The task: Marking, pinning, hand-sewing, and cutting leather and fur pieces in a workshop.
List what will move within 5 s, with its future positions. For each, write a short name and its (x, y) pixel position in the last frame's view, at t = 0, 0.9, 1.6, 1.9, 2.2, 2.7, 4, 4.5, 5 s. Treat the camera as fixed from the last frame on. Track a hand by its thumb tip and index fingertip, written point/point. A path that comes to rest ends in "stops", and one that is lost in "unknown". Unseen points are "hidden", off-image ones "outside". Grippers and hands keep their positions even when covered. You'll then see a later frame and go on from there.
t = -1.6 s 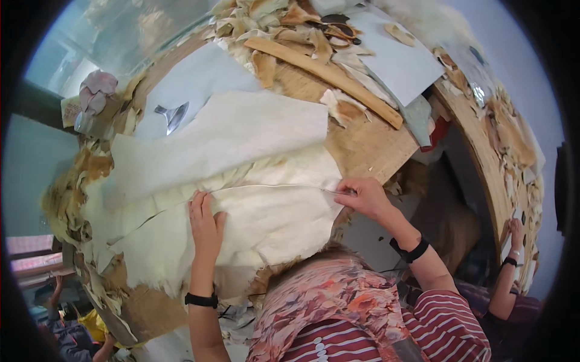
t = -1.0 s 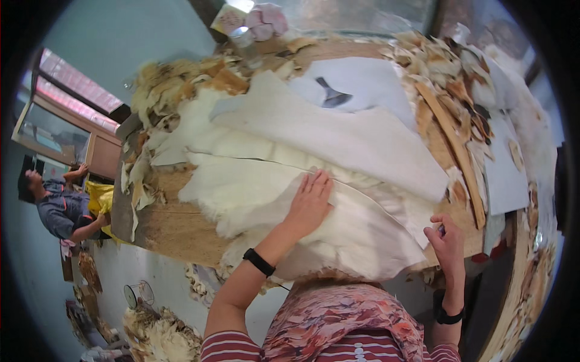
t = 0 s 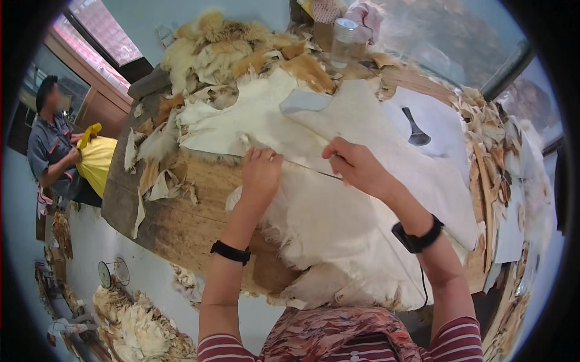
cream hide piece with tan fur: (335, 237) (330, 227) stops
left hand: (279, 166)/(283, 160) (270, 153)/(273, 149) (291, 171)/(297, 163) stops
right hand: (333, 165)/(329, 163) (347, 162)/(347, 160) (306, 176)/(309, 163) (306, 176)/(309, 165) (308, 173)/(310, 166) (309, 157)/(309, 156) (302, 172)/(290, 151) (308, 134)/(307, 135) (371, 104)/(368, 101)

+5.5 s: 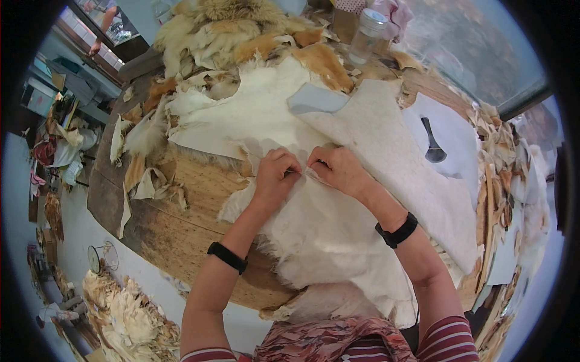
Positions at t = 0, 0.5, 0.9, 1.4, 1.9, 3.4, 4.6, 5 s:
cream hide piece with tan fur: (326, 244) (328, 243) (326, 245) (327, 244) (325, 245) (323, 247) (302, 245) (343, 235)
left hand: (296, 176)/(296, 171) (294, 176)/(296, 172) (292, 177)/(295, 172) (295, 177)/(297, 171) (295, 175)/(295, 169) (294, 176)/(296, 171) (279, 167)/(280, 158) (305, 161)/(305, 143)
right hand: (314, 165)/(313, 165) (313, 164)/(313, 164) (306, 177)/(309, 168) (303, 181)/(295, 148) (305, 165)/(300, 156) (306, 172)/(303, 163) (316, 150)/(314, 150) (325, 151)/(324, 153)

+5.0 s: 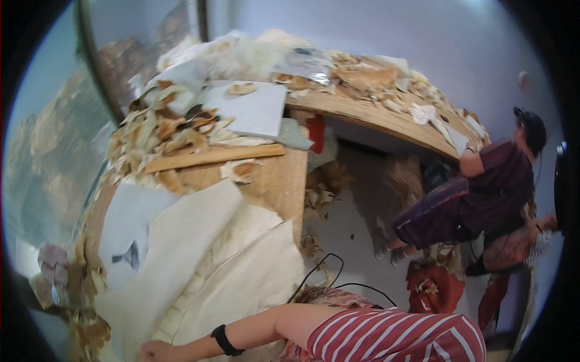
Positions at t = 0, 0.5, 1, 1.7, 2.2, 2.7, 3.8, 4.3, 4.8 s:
cream hide piece with tan fur: (240, 299) (240, 271) (231, 289) (242, 282) (240, 322) stops
large white pattern sheet: (159, 258) (159, 258) (159, 258) (159, 258) (159, 258) (159, 258) (158, 267) (172, 282) (252, 209)
left hand: (164, 361)/(154, 356) outside outside (157, 307)/(145, 308) (228, 307)/(200, 306) (243, 293)/(214, 304) (244, 280)/(214, 289) (245, 329)/(220, 336) (237, 322)/(215, 319)
right hand: (149, 359)/(151, 359) (203, 299)/(202, 295) (238, 265)/(241, 260) (261, 245)/(259, 245) (270, 113)/(269, 116) (193, 106)/(193, 107) (178, 217)/(176, 209) (254, 274)/(251, 268) (269, 203)/(264, 205)

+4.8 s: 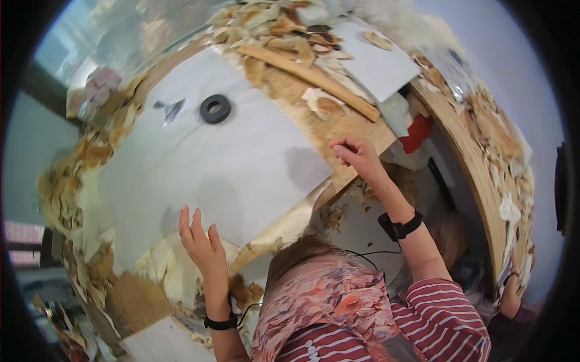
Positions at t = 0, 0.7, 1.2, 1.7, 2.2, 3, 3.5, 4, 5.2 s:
left hand: (213, 228)/(198, 211) (225, 207)/(210, 189) unknown
right hand: (332, 156)/(327, 154) (330, 147)/(333, 146) (328, 141)/(334, 143) (324, 135)/(330, 136) (327, 135)/(333, 137) stops

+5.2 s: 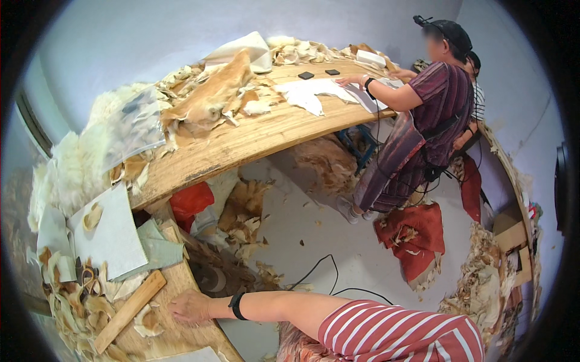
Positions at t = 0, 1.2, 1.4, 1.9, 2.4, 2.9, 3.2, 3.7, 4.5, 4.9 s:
large white pattern sheet: (188, 356) (188, 356) (188, 356) (188, 356) outside outside outside stops
right hand: (175, 317)/(177, 310) (185, 309)/(187, 307) (189, 309)/(186, 308) (207, 342)/(205, 351) (199, 335)/(198, 338) (202, 337)/(203, 335) (199, 360)/(196, 361) (246, 360)/outside outside outside

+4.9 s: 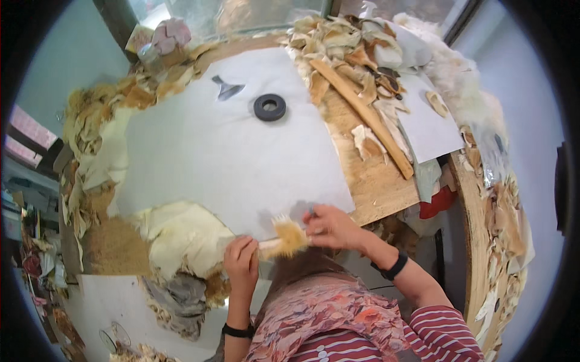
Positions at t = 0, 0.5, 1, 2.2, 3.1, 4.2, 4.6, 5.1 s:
long wooden straightedge: (366, 113) (367, 111) (334, 114) (297, 157) (310, 154) (298, 205) (302, 207) (306, 210)
fan-shaped metal knife: (227, 89) (227, 89) (227, 89) (224, 80) (315, 155) (331, 195) (338, 197) (327, 164)
left hand: (255, 252)/(255, 242) (258, 257)/(257, 244) (256, 248)/(253, 247) (279, 243)/(273, 242) (259, 237)/(250, 234) (256, 249)/(248, 245) (316, 240)/(308, 239) (345, 226)/(341, 222)
right hand: (312, 238)/(315, 232) (371, 132)/(377, 125) (360, 142)/(364, 129) (224, 82)/(230, 75) (314, 163)/(315, 143) (332, 204)/(328, 182) (333, 207)/(325, 183) (316, 153)/(311, 164)

